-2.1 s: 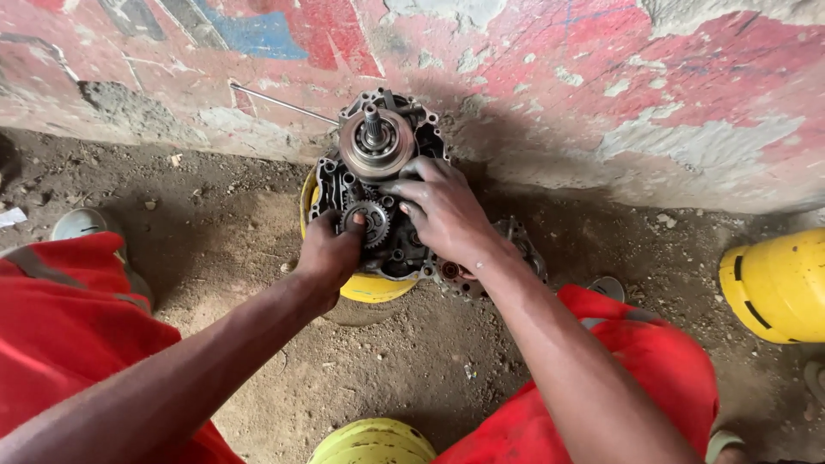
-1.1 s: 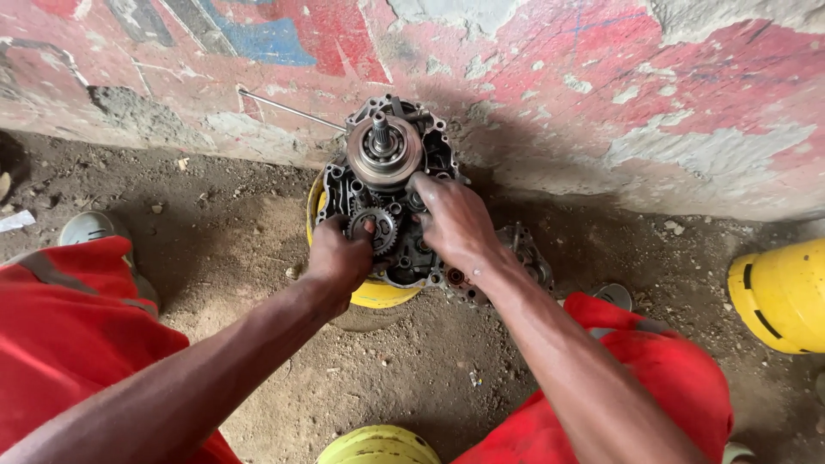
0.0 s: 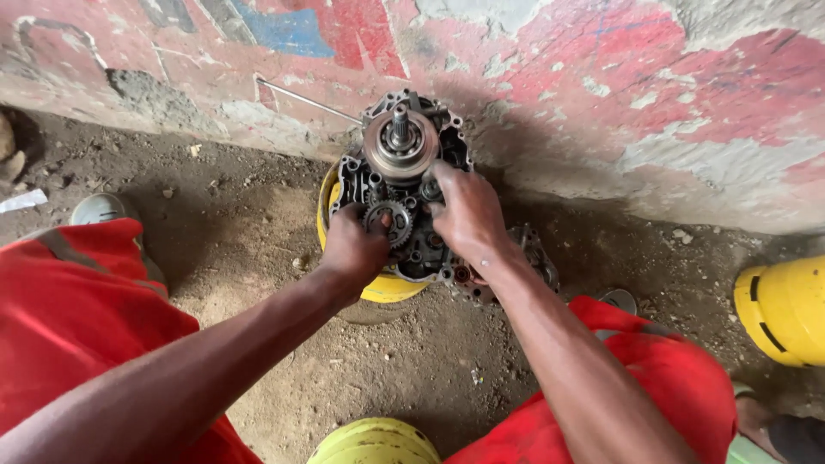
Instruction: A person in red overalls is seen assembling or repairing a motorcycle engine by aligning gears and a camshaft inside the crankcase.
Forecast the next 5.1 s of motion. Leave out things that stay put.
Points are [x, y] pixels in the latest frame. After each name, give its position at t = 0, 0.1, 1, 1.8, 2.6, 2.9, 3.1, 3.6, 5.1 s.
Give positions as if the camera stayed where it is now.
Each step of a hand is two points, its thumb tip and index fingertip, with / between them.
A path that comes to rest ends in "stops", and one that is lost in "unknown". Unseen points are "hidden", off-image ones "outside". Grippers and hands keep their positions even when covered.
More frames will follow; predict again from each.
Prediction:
grooved steel shift drum (camshaft-like cylinder): [431, 188] [429, 188] [430, 187] [437, 175] [460, 163] [454, 148] [440, 143] [416, 122] [411, 115]
left hand: [394, 212]/[377, 213] [397, 210]/[380, 208] [463, 314]/[447, 244] [448, 279]/[439, 250] [410, 140]/[419, 132] [442, 172]/[432, 132] [457, 185]/[445, 124] [437, 149]/[423, 126] [433, 137]/[420, 124]
right hand: [432, 212]/[430, 186] [430, 212]/[427, 188] [432, 209]/[424, 181] [425, 191]/[433, 170] [484, 130]/[507, 115] [475, 122]/[499, 103] [454, 130]/[473, 105] [427, 148]/[415, 175] [410, 182]/[409, 197]

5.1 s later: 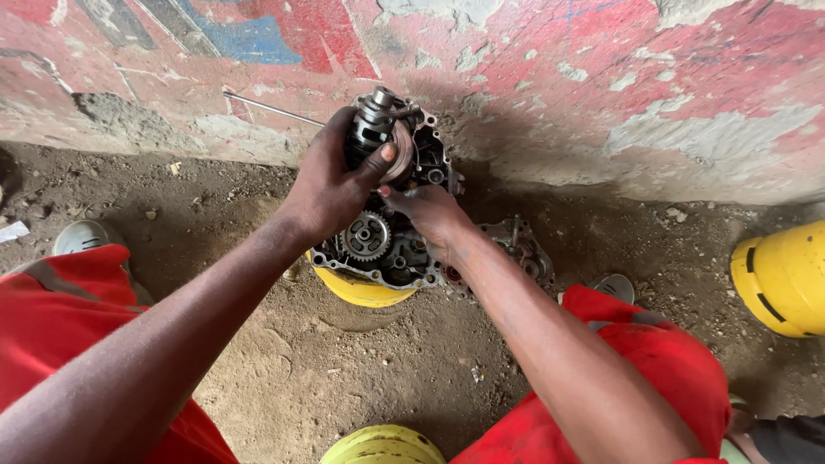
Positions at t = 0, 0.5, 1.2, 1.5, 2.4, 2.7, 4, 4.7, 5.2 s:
grooved steel shift drum (camshaft-like cylinder): [373, 122] [371, 122] [372, 123] [391, 139] [316, 124] [282, 149] [312, 170] stops
left hand: [397, 143]/[384, 131] [400, 143]/[385, 131] [401, 145]/[388, 131] [409, 172]/[400, 137] [367, 150]/[341, 123] [325, 150]/[314, 165] [363, 166]/[354, 186] [358, 163]/[348, 191] [361, 161]/[354, 189]
right hand: [382, 189]/[385, 203] [385, 186]/[382, 200] [409, 178]/[409, 187] [439, 123]/[429, 89] [400, 153]/[408, 160] [383, 173]/[387, 187] [389, 176]/[398, 189] [384, 172]/[399, 186] [383, 168]/[394, 190]

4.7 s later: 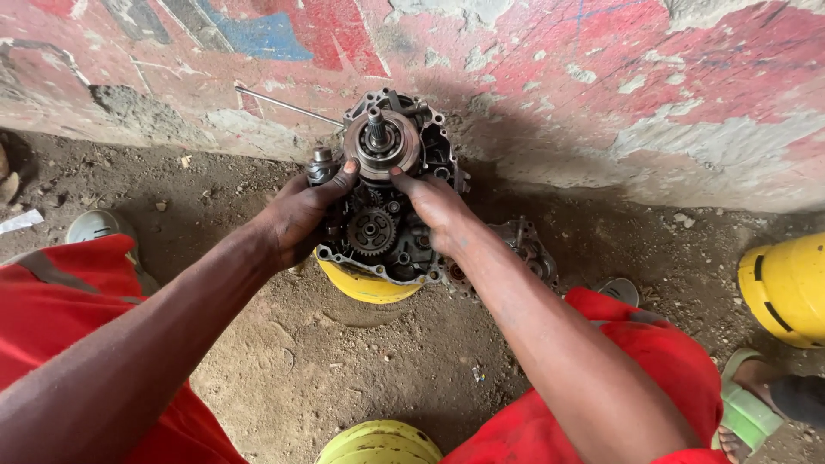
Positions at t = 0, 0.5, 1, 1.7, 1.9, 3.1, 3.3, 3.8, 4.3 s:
grooved steel shift drum (camshaft-like cylinder): [321, 170] [320, 169] [321, 170] [318, 171] [318, 173] [324, 164] [336, 146] [440, 166] [431, 179]
left hand: [367, 159]/[356, 187] [370, 157]/[362, 184] [370, 153]/[366, 184] [363, 153]/[362, 187] [365, 154]/[363, 189] [351, 188]/[346, 190] [369, 169]/[352, 177] [368, 164]/[348, 178] [366, 163]/[346, 178]
right hand: [392, 169]/[406, 184] [391, 165]/[401, 187] [390, 165]/[397, 190] [416, 172]/[408, 193] [418, 186]/[416, 196] [316, 164]/[321, 128] [343, 138]/[354, 95] [458, 145]/[459, 113] [432, 199]/[426, 149]

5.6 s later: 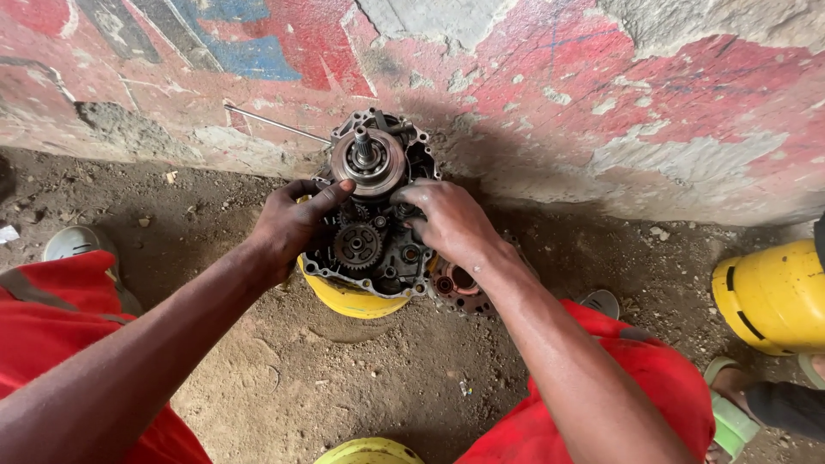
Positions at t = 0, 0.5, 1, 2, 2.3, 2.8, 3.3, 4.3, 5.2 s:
left hand: [357, 180]/[336, 194] [359, 178]/[337, 193] [358, 179]/[337, 194] [357, 178]/[336, 192] [358, 177]/[340, 193] [367, 181]/[367, 200] [358, 182]/[365, 203] [358, 184]/[364, 203] [357, 184]/[359, 209]
right hand: [412, 226]/[402, 211] [406, 226]/[394, 214] [406, 226]/[395, 214] [415, 211]/[409, 175] [403, 243]/[396, 241] [378, 250]/[389, 236] [397, 241]/[397, 233] [437, 213]/[396, 226] [409, 222]/[389, 206]

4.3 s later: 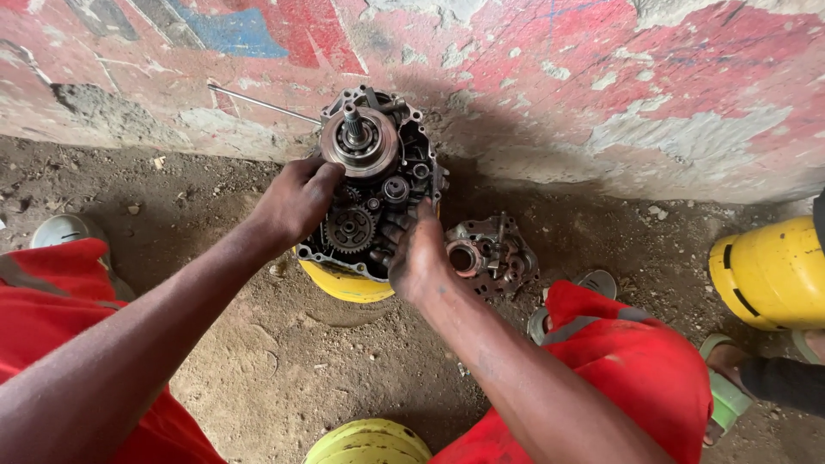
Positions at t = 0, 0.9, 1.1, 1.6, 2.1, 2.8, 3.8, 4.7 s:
right hand: [431, 194]/[390, 209] [402, 204]/[381, 187] [398, 204]/[385, 186] [418, 266]/[383, 244] [419, 266]/[382, 238] [394, 199]/[388, 187] [387, 198]/[380, 180] [394, 207]/[393, 190]

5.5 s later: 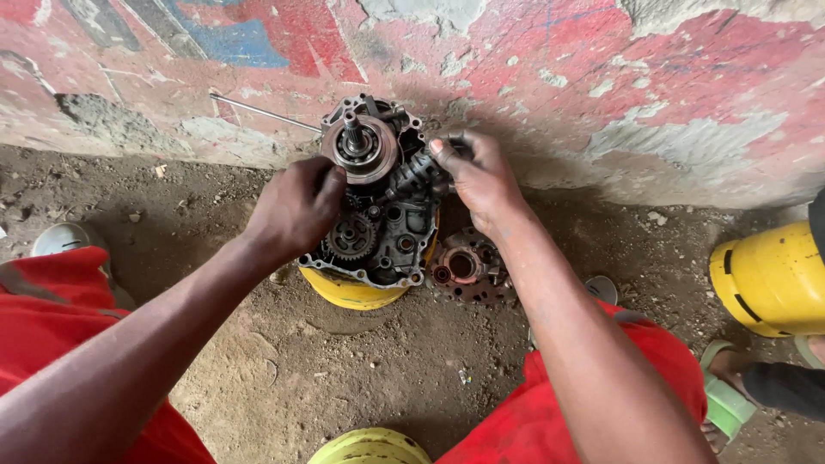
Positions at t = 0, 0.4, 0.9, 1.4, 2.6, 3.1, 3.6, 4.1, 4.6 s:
grooved steel shift drum (camshaft-like cylinder): [415, 171] [393, 151] [367, 129] [367, 128] [362, 125] [362, 128] [360, 128] [368, 129] [375, 133]
left hand: [347, 173]/[349, 194] [400, 190]/[403, 165] [387, 153]/[385, 144] [389, 153]/[386, 142] [383, 165]/[380, 139] [386, 162]/[382, 137] [381, 160]/[377, 138] [388, 163]/[384, 135] [396, 173]/[390, 144]
right hand: [433, 141]/[432, 143] [403, 127]/[416, 126] [417, 159]/[402, 192] [432, 176]/[409, 201] [425, 224]/[412, 240] [419, 229]/[407, 246] [420, 227]/[409, 246] [398, 166]/[387, 206] [408, 151]/[399, 178]

